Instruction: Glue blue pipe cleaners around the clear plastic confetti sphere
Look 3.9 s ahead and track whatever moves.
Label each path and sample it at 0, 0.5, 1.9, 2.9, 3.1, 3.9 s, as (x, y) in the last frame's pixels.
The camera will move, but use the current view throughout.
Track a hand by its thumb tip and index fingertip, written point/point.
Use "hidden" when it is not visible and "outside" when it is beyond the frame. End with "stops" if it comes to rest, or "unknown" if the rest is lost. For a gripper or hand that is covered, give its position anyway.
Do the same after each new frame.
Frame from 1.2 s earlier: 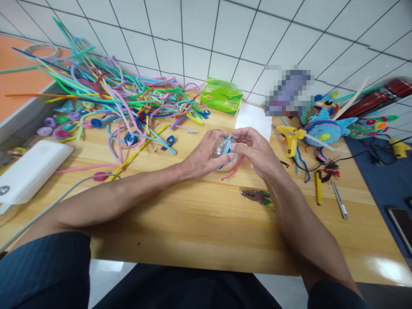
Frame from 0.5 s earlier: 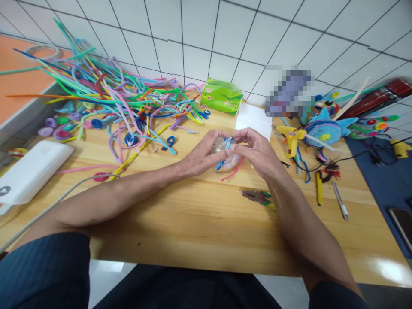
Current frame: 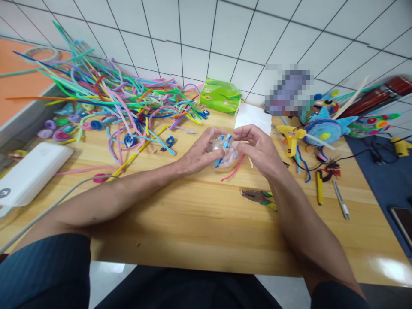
yellow hot glue gun: (290, 133) (290, 133) (293, 134) (264, 151) (266, 151) (267, 154)
right hand: (231, 145)/(235, 136) (230, 147)/(232, 138) (288, 142)/(293, 143) (257, 162)/(257, 163) (257, 163)/(257, 162) (258, 164)/(259, 167)

